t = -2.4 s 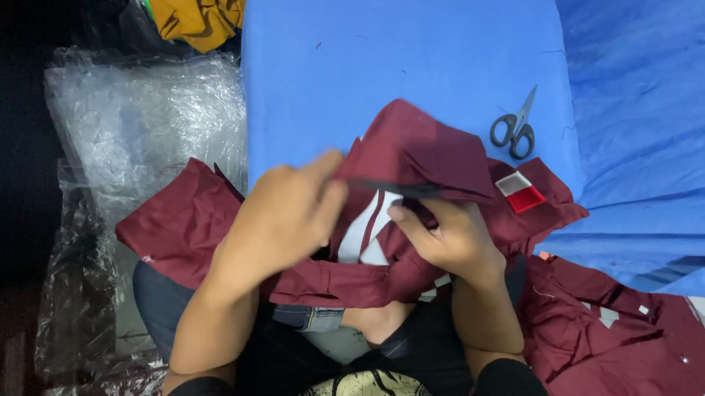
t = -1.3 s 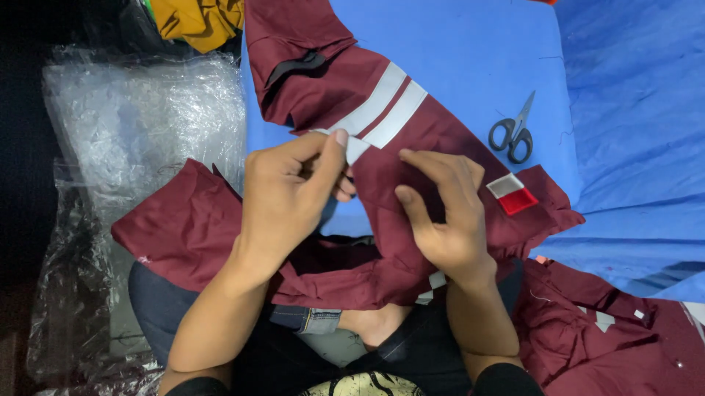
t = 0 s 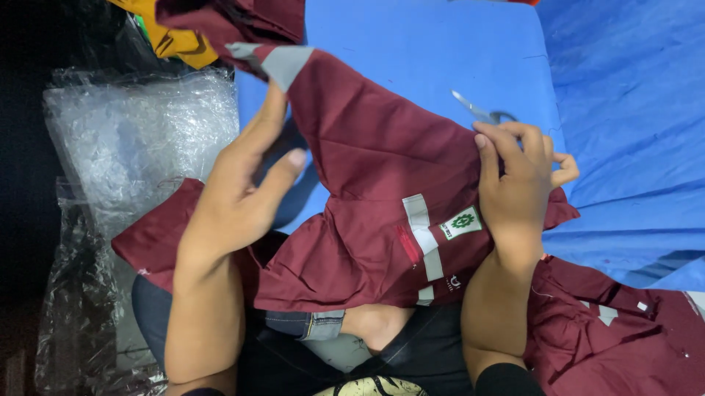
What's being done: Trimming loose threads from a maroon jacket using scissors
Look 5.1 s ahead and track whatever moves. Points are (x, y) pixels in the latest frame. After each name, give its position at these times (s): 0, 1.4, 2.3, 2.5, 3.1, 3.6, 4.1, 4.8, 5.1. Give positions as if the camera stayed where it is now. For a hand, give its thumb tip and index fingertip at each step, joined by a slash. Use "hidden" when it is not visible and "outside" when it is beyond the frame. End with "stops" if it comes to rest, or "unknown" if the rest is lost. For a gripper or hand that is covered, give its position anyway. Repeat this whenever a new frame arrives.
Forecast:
maroon jacket with reflective stripes: (374, 204) (388, 207) (392, 211) (390, 216) (387, 218) (388, 217) (389, 212) (384, 210) (382, 212)
black-handled scissors: (485, 114) (505, 106) stops
left hand: (299, 155)/(282, 85) (377, 207)/(361, 176) (394, 186)/(396, 184) (385, 194)/(391, 200) (398, 183)/(404, 170) (399, 188)/(403, 179) (389, 176)/(393, 172) (234, 110)/(235, 127) (248, 145)/(272, 137)
right hand: (484, 136)/(475, 129) (454, 163)/(490, 123) (419, 169)/(431, 174) (428, 161)/(423, 158) (429, 171)/(423, 185) (415, 181)/(436, 191) (413, 179)/(413, 174) (439, 166)/(429, 183) (442, 170)/(423, 165)

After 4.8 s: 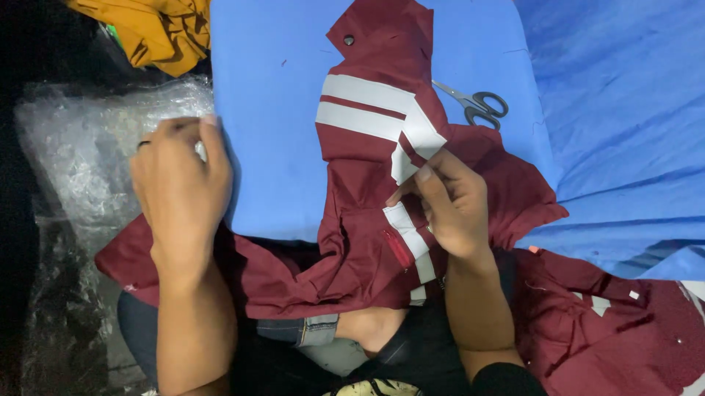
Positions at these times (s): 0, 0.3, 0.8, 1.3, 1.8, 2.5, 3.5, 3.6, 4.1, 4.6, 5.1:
maroon jacket with reflective stripes: (369, 215) (367, 216) (368, 211) (368, 207) (374, 190) (367, 208) (364, 213) (364, 214) (360, 208) (366, 204) (356, 220)
left hand: (208, 118)/(211, 136) (222, 155)/(247, 145) (333, 234)/(305, 236) (315, 262)/(299, 273) (362, 195)/(348, 199) (346, 237)/(341, 243) (362, 238)/(340, 215) (377, 236)/(346, 200) (288, 168)/(294, 153) (369, 224)/(336, 192) (329, 166)/(311, 176)
right hand: (422, 167)/(413, 184) (424, 172)/(406, 166) (429, 157)/(428, 160) (436, 151)/(428, 150) (350, 231)/(349, 225) (389, 198)/(384, 215) (380, 206)/(393, 183) (369, 213)/(386, 192) (435, 157)/(442, 128) (409, 176)/(424, 133) (421, 168)/(416, 143)

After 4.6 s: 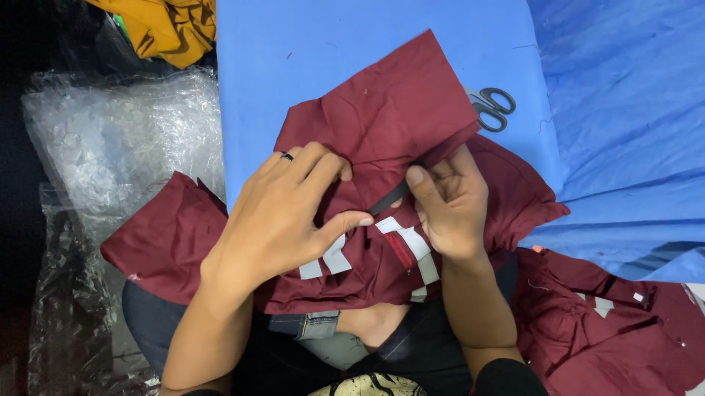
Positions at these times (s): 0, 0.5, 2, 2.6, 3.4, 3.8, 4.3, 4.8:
maroon jacket with reflective stripes: (369, 198) (358, 213) (368, 217) (370, 213) (359, 209) (365, 208) (375, 204) (383, 204)
left hand: (372, 218)/(339, 185) (332, 158)/(314, 168) (366, 195)/(349, 201) (369, 185)/(366, 202) (341, 169)/(332, 187) (345, 181)/(301, 203) (357, 196)/(342, 210) (372, 199)/(361, 197)
right hand: (413, 170)/(429, 128) (424, 162)/(420, 137) (386, 191)/(388, 194) (377, 196)/(389, 196) (376, 207)/(387, 208) (391, 193)/(404, 195) (408, 181)/(418, 185) (381, 202)/(389, 203)

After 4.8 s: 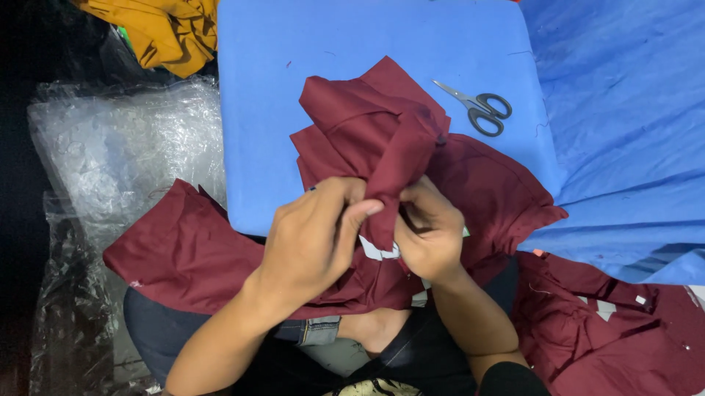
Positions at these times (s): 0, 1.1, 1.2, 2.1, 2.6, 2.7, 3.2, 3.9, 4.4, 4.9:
maroon jacket with reflective stripes: (383, 209) (369, 212) (373, 211) (371, 196) (372, 212) (373, 213) (361, 213) (380, 207) (377, 202) (376, 201)
left hand: (372, 204)/(361, 203) (344, 184)/(330, 194) (358, 200)/(320, 233) (369, 206)/(332, 229) (360, 195)/(320, 223) (362, 194)/(328, 222) (341, 180)/(306, 213) (374, 219)/(355, 237) (366, 213)/(339, 236) (379, 219)/(354, 226)
right hand: (382, 207)/(390, 208) (396, 196)/(399, 195) (397, 194)/(400, 196) (385, 207)/(387, 216) (414, 216)/(402, 213) (382, 216)/(385, 219) (383, 264)/(376, 229) (398, 211)/(405, 227) (379, 227)/(388, 226) (393, 211)/(387, 217)

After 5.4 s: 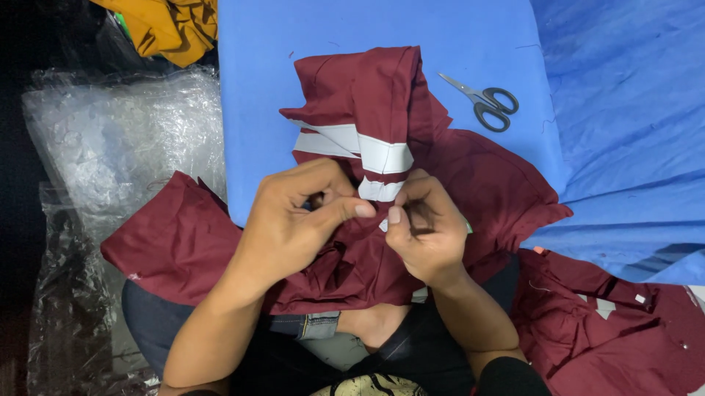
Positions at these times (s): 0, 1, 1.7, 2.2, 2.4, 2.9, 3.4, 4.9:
maroon jacket with reflective stripes: (380, 204) (372, 203) (358, 206) (367, 205) (376, 207) (362, 213) (365, 225) (366, 209)
left hand: (374, 206)/(347, 217) (375, 231)/(336, 216) (352, 191)/(336, 199) (345, 274)/(345, 279) (357, 283)/(357, 291) (280, 142)/(283, 154) (345, 187)/(338, 154) (369, 211)/(378, 172)
right hand: (392, 207)/(399, 209) (377, 211)/(388, 210) (371, 211)/(383, 214) (427, 227)/(397, 173) (431, 201)/(405, 174) (378, 234)/(392, 184) (406, 228)/(398, 198) (347, 278)/(365, 205)

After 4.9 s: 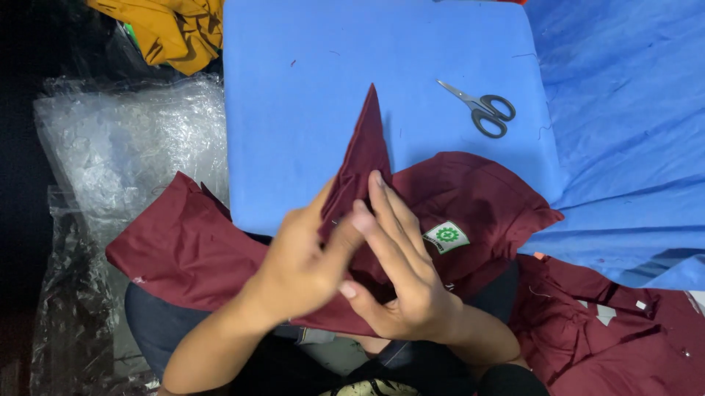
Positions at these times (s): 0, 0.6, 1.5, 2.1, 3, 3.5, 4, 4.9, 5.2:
maroon jacket with reflective stripes: (363, 215) (364, 240) (357, 236) (368, 239) (368, 239) (390, 245) (358, 222) (363, 234) (364, 234)
left hand: (366, 217)/(375, 179) (338, 190)/(350, 189) (320, 166)/(309, 174) (363, 229)/(388, 220) (362, 219)/(339, 222) (389, 264)/(380, 277) (259, 129)/(269, 146) (351, 185)/(353, 184) (257, 142)/(256, 180)
right hand: (345, 282)/(362, 210) (440, 202)/(434, 202) (437, 180)/(444, 193) (370, 239)/(387, 219) (375, 217)/(385, 226) (429, 245)/(414, 234) (459, 190)/(455, 172) (406, 199)/(407, 160) (412, 195)/(411, 154)

